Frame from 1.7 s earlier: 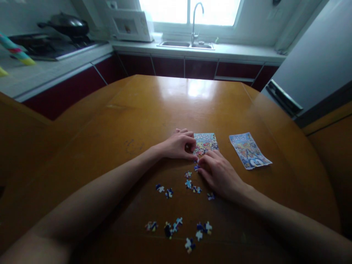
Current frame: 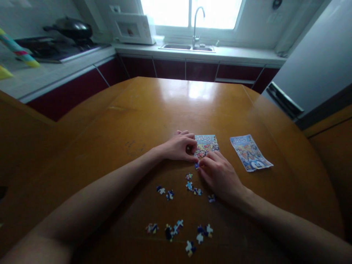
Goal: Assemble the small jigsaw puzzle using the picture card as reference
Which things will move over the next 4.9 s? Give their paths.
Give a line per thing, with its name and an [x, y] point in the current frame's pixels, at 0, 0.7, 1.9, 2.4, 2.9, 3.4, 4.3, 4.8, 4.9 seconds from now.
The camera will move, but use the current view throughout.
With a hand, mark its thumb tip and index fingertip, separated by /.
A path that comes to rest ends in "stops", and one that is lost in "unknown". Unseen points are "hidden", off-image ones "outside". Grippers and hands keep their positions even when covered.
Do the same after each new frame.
purple and white puzzle piece: [212, 198] [212, 198] [203, 175] [198, 172] stops
left hand: [199, 161]/[191, 154] [198, 162]/[191, 154] [198, 161]/[191, 153] [198, 161]/[192, 154] [198, 161]/[191, 153] [198, 161]/[191, 153] [200, 157]/[192, 154] [199, 145]/[187, 149] [197, 138]/[184, 144]
right hand: [202, 167]/[200, 169] [206, 167]/[199, 168] [209, 178]/[207, 180] [201, 170]/[200, 174] [201, 172]/[201, 174] [200, 172]/[199, 175] [205, 172]/[197, 175] [209, 168]/[202, 171] [211, 164]/[206, 167]

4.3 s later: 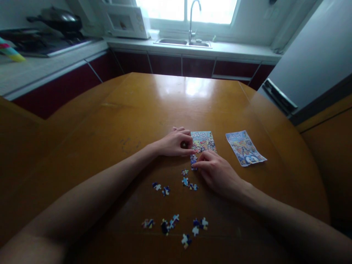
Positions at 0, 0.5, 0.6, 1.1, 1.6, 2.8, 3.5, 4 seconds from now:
left hand: [196, 154]/[188, 150] [195, 141]/[183, 145] [192, 135]/[180, 140] [196, 151]/[182, 147] [196, 151]/[182, 147] [194, 155]/[182, 149] [194, 154]/[182, 149] [194, 142]/[183, 147]
right hand: [201, 168]/[193, 171] [204, 164]/[198, 167] [206, 160]/[201, 163] [213, 151]/[213, 154] [211, 154]/[210, 157] [200, 175]/[195, 177] stops

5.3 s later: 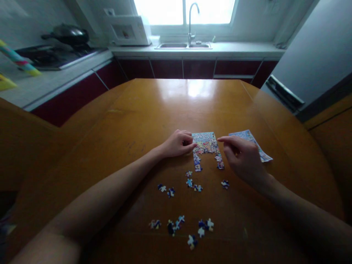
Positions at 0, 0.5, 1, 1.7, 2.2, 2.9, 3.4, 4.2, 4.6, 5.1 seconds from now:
orange multicolored puzzle piece: [155, 224] [155, 224] [155, 224] [151, 232] [202, 153] stops
left hand: [197, 145]/[185, 149] [196, 145]/[186, 150] [196, 145]/[185, 150] [199, 151]/[186, 151] [198, 153]/[187, 151] [198, 154]/[187, 150] [199, 154]/[187, 151] [199, 152]/[199, 154] [200, 154]/[196, 158] [199, 155]/[204, 156]
right hand: [225, 145]/[217, 142] [220, 146]/[214, 142] [173, 218]/[174, 221] [156, 237]/[157, 232] [207, 151]/[203, 154] [204, 152]/[200, 156] [205, 154]/[200, 158] [212, 153]/[204, 157] [208, 154]/[204, 158] [229, 139]/[222, 142]

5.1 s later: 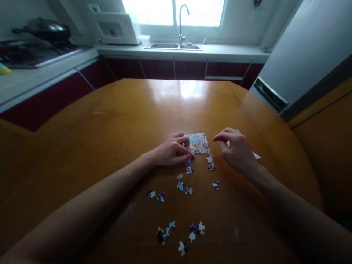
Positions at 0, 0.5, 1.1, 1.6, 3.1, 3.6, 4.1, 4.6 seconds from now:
pale multicolored puzzle piece: [179, 177] [179, 177] [179, 178] hidden hidden [182, 182] [198, 151] [198, 150]
left hand: [191, 157]/[196, 158] [186, 144]/[194, 143] [186, 143]/[192, 143] [186, 143]/[192, 146] [187, 144]/[191, 147] [187, 144]/[191, 147] [192, 151]/[196, 149] [197, 151]/[197, 148]
right hand: [220, 140]/[213, 143] [219, 142]/[212, 142] [183, 180]/[180, 182] [186, 183]/[183, 184] [184, 183]/[185, 183] [186, 181]/[182, 184] [201, 154]/[198, 153] [199, 149]/[200, 147]

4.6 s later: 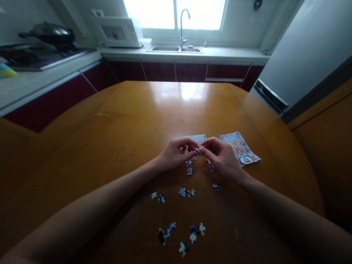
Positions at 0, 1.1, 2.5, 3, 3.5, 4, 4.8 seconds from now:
left hand: [198, 152]/[198, 150] [197, 154]/[196, 152] [193, 159]/[196, 161] [192, 159]/[198, 160] [192, 159]/[201, 159] [192, 158]/[201, 158] [192, 157]/[200, 156]
right hand: [200, 150]/[201, 148] [202, 153]/[200, 155] [202, 159]/[198, 163] [207, 154]/[202, 162] [210, 150]/[204, 155] [205, 157]/[200, 163] [210, 151]/[203, 156]

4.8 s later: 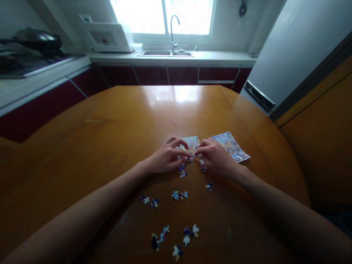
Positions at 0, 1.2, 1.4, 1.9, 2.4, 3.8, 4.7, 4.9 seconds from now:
left hand: [185, 159]/[192, 158] [185, 161]/[192, 162] [185, 161]/[192, 162] [185, 161]/[192, 162] [185, 161]/[192, 162] [160, 182]/[162, 182] [155, 210]/[156, 204] [157, 205]/[157, 203]
right hand: [202, 153]/[195, 157] [197, 160]/[192, 164] [198, 160]/[192, 164] [198, 159]/[193, 164] [198, 160]/[194, 166] [198, 161]/[194, 167] [203, 155]/[196, 156] [195, 167]/[191, 171]

